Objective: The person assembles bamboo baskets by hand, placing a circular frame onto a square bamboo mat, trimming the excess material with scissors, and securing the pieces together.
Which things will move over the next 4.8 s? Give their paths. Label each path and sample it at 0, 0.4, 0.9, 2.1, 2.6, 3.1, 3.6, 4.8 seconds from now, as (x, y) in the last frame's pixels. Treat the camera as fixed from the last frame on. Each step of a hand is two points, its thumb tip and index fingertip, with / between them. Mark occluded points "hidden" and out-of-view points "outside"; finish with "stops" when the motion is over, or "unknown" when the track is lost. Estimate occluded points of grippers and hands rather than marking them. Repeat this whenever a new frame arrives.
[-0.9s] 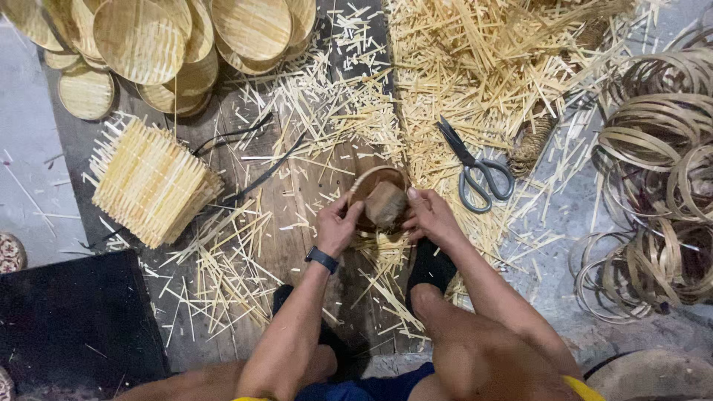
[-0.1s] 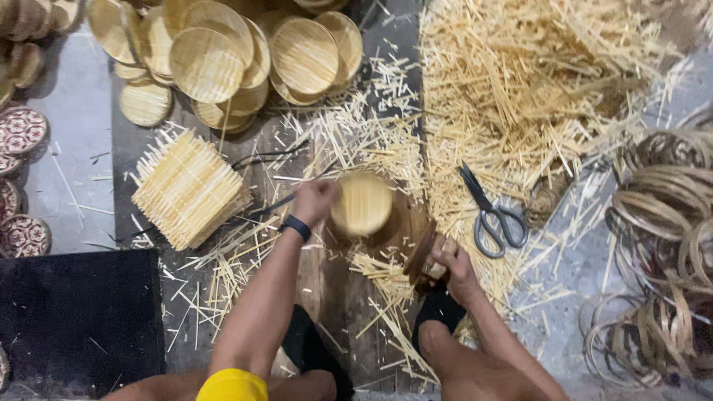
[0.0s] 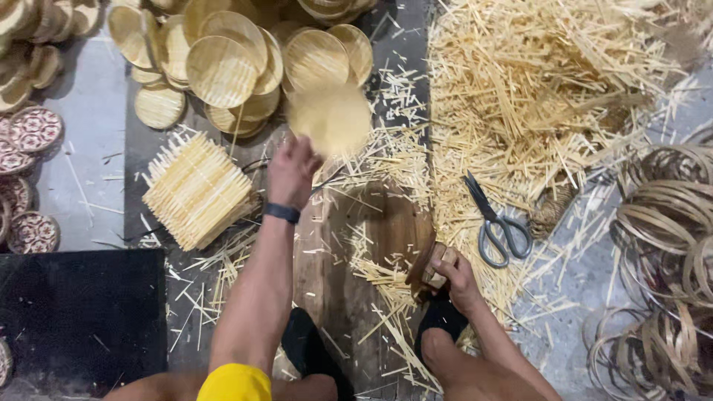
round wooden mold block: (431, 265) (404, 249) (388, 231) hidden hidden hidden hidden hidden
square woven bamboo mat: (195, 188) (195, 188) (195, 188) (388, 225) (400, 225) (408, 235) stops
left hand: (311, 146)/(314, 136) (388, 232)/(386, 241) (269, 203)/(257, 174) (363, 230)/(350, 219) (365, 231)/(354, 220) (318, 224)/(320, 222) (316, 226)/(320, 223) (432, 205)/(441, 207)
right hand: (439, 262)/(435, 260) (427, 253)/(415, 240) (416, 241)/(412, 244) (417, 234)/(423, 229) (447, 238)/(456, 232) (686, 341)/outside (537, 277)/(548, 265) (448, 310)/(459, 302)

